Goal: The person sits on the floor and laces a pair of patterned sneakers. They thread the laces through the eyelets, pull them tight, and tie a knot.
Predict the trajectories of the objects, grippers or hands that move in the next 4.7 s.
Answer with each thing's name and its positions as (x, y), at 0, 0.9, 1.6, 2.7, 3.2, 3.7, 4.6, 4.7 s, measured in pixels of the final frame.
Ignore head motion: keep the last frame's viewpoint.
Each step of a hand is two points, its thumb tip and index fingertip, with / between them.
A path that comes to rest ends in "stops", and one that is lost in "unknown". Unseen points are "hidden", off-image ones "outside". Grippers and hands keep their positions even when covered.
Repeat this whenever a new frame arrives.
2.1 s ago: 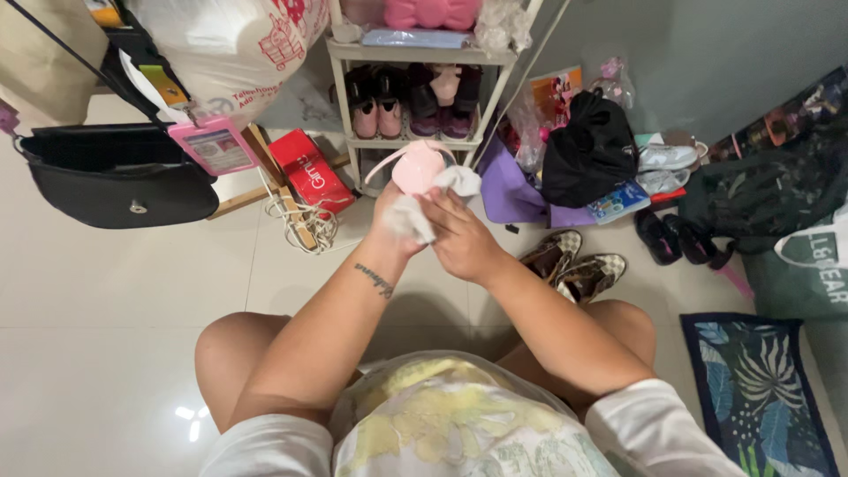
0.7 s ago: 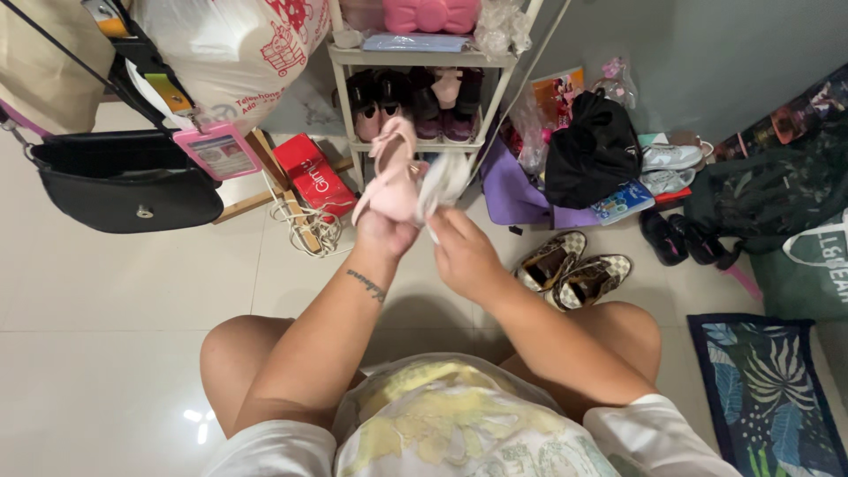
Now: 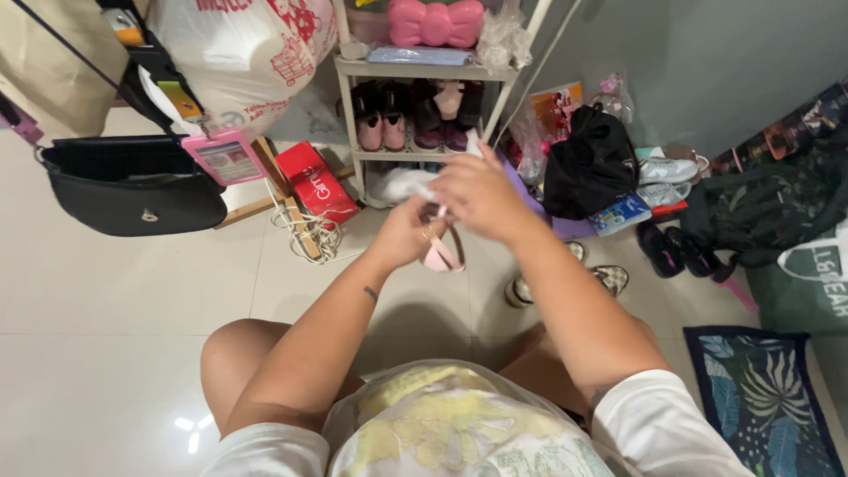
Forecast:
small pink sandal: (441, 236) (461, 203) (441, 210) (416, 98) hidden hidden (414, 85) (414, 85)
white wipe: (413, 184) (505, 209) (430, 167) (456, 91) (452, 103) (455, 106) (428, 122) (426, 126)
left hand: (450, 220)/(451, 194) (405, 200)/(406, 182) (437, 223)/(425, 200) (426, 119)/(407, 94) (433, 80)/(412, 59) (424, 80)/(415, 68) (362, 215)/(354, 195) (355, 224)/(342, 209)
right hand: (443, 201)/(436, 193) (516, 153)/(504, 163) (474, 198)/(468, 184) (463, 128)/(461, 90) (455, 116)/(449, 96) (452, 123)/(448, 93) (414, 149)/(414, 136) (411, 159)/(415, 133)

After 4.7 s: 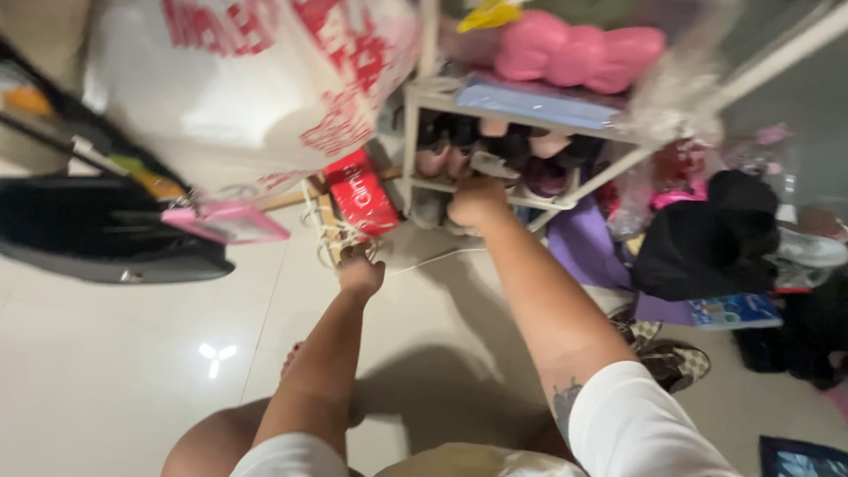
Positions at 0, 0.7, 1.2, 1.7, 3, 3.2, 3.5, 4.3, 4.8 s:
brown patterned sneaker: (673, 367) (673, 367) (673, 367) (673, 367) (673, 367) (673, 367) (673, 367) (673, 367) (622, 342)
brown patterned sneaker: (633, 329) (633, 329) (633, 329) (633, 329) (633, 329) (633, 329) (633, 329) (633, 329) (581, 323)
cream shoelace: (338, 238) (338, 258) (345, 276) (323, 282) (450, 282) (438, 299) (416, 264) (495, 277) (472, 302)
left hand: (381, 265)/(367, 242) (365, 299)/(362, 281) (380, 297)/(377, 273) (376, 300)/(367, 274) (337, 272)/(334, 273) (352, 276)/(349, 276) (387, 261)/(385, 259) (500, 253)/(504, 266) (492, 283)/(487, 299)
right hand: (460, 202)/(470, 167) (462, 237)/(455, 206) (557, 353)/(563, 327) (593, 362)/(608, 342) (441, 291)/(439, 294) (432, 304)/(436, 300) (449, 273)/(441, 268) (536, 284)/(557, 269) (553, 367)/(569, 343)

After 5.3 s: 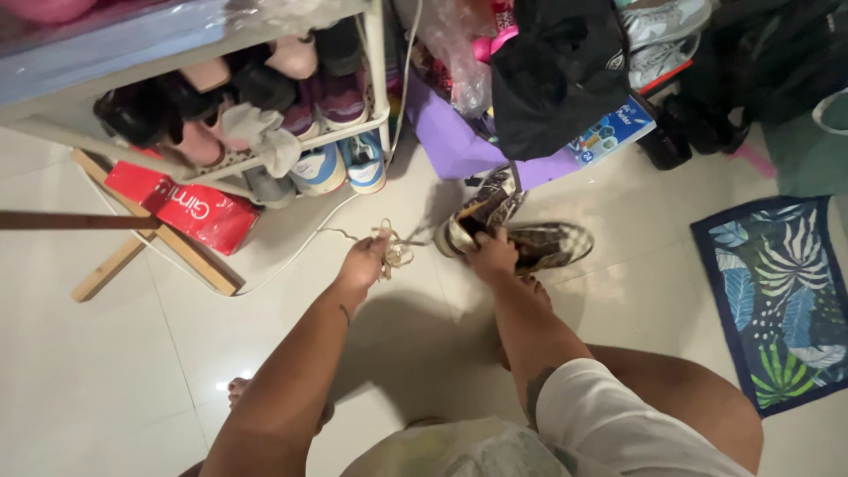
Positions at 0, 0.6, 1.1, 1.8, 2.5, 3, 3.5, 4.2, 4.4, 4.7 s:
brown patterned sneaker: (541, 246) (403, 230) (387, 236) (423, 256) (451, 284) (442, 281) (406, 389) (481, 419) (494, 418) (499, 408)
brown patterned sneaker: (480, 216) (346, 279) (335, 318) stops
cream shoelace: (392, 249) (319, 253) (299, 235) (144, 286) (346, 315) (286, 266) (356, 296) (425, 343) (437, 369) (441, 359)
left hand: (383, 233)/(386, 247) (314, 245)/(322, 260) (258, 196)/(281, 207) outside/(90, 239) (323, 291)/(321, 272) (242, 220)/(251, 207) (350, 303)/(353, 257) (448, 408)/(435, 347) (462, 431)/(453, 361) (480, 427)/(452, 354)
right hand: (463, 250)/(474, 240) (390, 302)/(388, 297) (411, 293)/(402, 280) (429, 263)/(431, 255) (459, 279)/(450, 257) (456, 284)/(450, 263) (434, 441)/(427, 427) (513, 401)/(528, 355) (516, 379)/(530, 350) (525, 375)/(536, 357)

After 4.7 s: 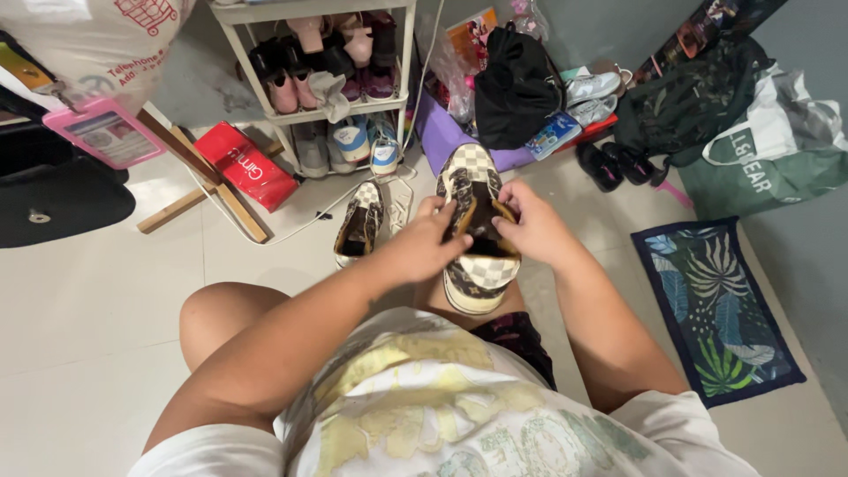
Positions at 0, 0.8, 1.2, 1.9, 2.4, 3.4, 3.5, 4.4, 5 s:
brown patterned sneaker: (477, 229) (469, 240) (469, 240) (469, 240) (469, 240) (457, 241) (457, 242) (456, 246) (467, 251)
cream shoelace: (440, 196) (476, 119) (530, 111) (546, 152) (499, 173) (488, 191) (488, 190) (477, 187) (481, 193)
left hand: (465, 241)/(447, 203) (465, 132)/(463, 121) (370, 151)/(368, 149) (359, 65)/(362, 62) (476, 184)/(471, 180) (464, 202)/(461, 195) (464, 200)/(462, 193) (469, 207)/(468, 199) (475, 196)/(472, 189)
right hand: (495, 222)/(502, 204) (496, 99)/(487, 107) (738, 64)/(719, 59) (823, 3)/outside (533, 156)/(519, 154) (494, 191)/(491, 186) (493, 191)/(490, 185) (490, 189)/(487, 181) (488, 194)/(485, 188)

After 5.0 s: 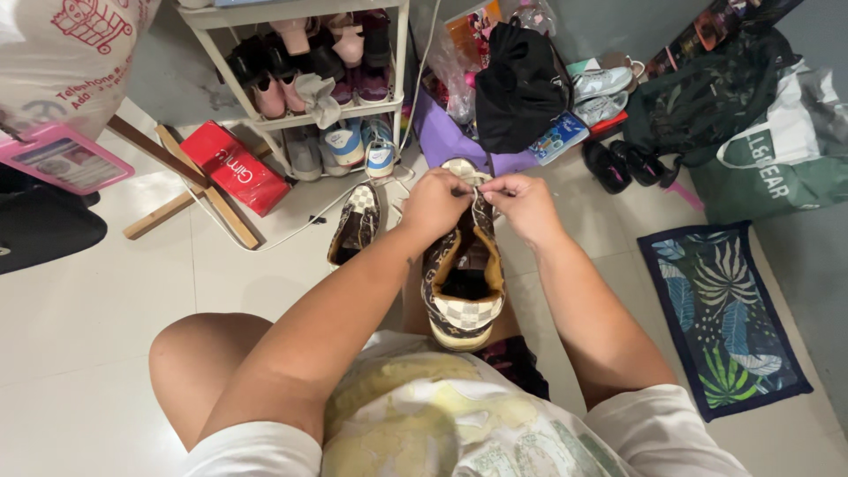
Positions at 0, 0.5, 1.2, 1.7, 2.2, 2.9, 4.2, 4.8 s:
cream shoelace: (477, 193) (469, 178) (461, 182) (431, 189) (439, 188) (441, 184) (367, 144) (454, 178)
left hand: (471, 198)/(467, 190) (469, 196)/(463, 185) (468, 212)/(443, 186) (425, 193)/(429, 195) (429, 191)/(436, 194) (433, 183)/(434, 184) (289, 108)/(282, 102) (443, 196)/(439, 193)
right hand: (485, 195)/(481, 188) (470, 196)/(469, 167) (468, 177)/(469, 174) (453, 186)/(456, 183) (458, 189)/(460, 187) (464, 202)/(454, 196) (463, 198)/(457, 196) (465, 183)/(464, 168)

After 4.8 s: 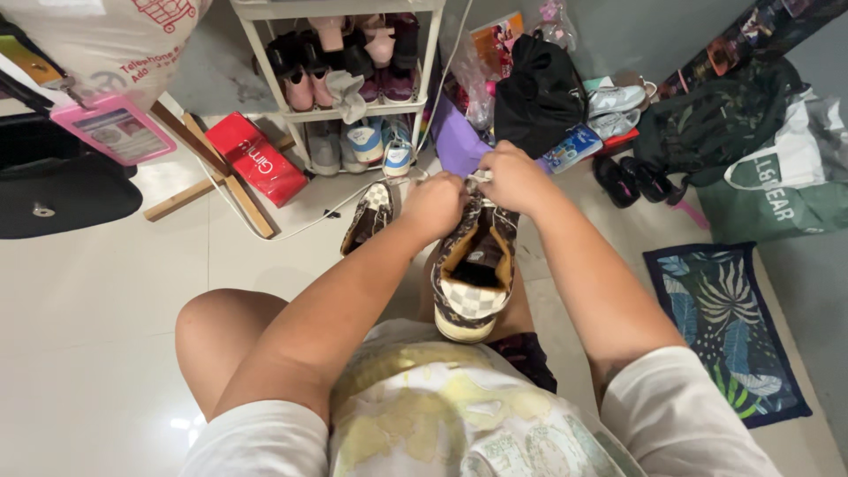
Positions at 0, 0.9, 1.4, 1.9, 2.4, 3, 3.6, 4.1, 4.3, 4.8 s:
brown patterned sneaker: (474, 257) (473, 257) (471, 257) (466, 250) (466, 260) (471, 258) (471, 256) (474, 249) (483, 245) (507, 247)
cream shoelace: (473, 182) (459, 180) (421, 173) (471, 180) (460, 179) (462, 185) (418, 142) (390, 141) (385, 166) (385, 194)
left hand: (461, 198)/(457, 195) (461, 182)/(451, 198) (388, 132)/(371, 126) (452, 196)/(453, 163) (458, 179)/(455, 174) (458, 179)/(450, 184) (371, 95)/(372, 113) (304, 102)/(309, 123) (293, 155)/(300, 171) (264, 213)/(272, 231)
right hand: (483, 187)/(483, 172) (463, 170)/(469, 175) (461, 197)/(459, 184) (485, 171)/(486, 159) (465, 193)/(470, 188) (485, 189)/(484, 186) (466, 200)/(475, 178) (466, 201)/(462, 191) (476, 197)/(469, 184) (504, 197)/(494, 184)

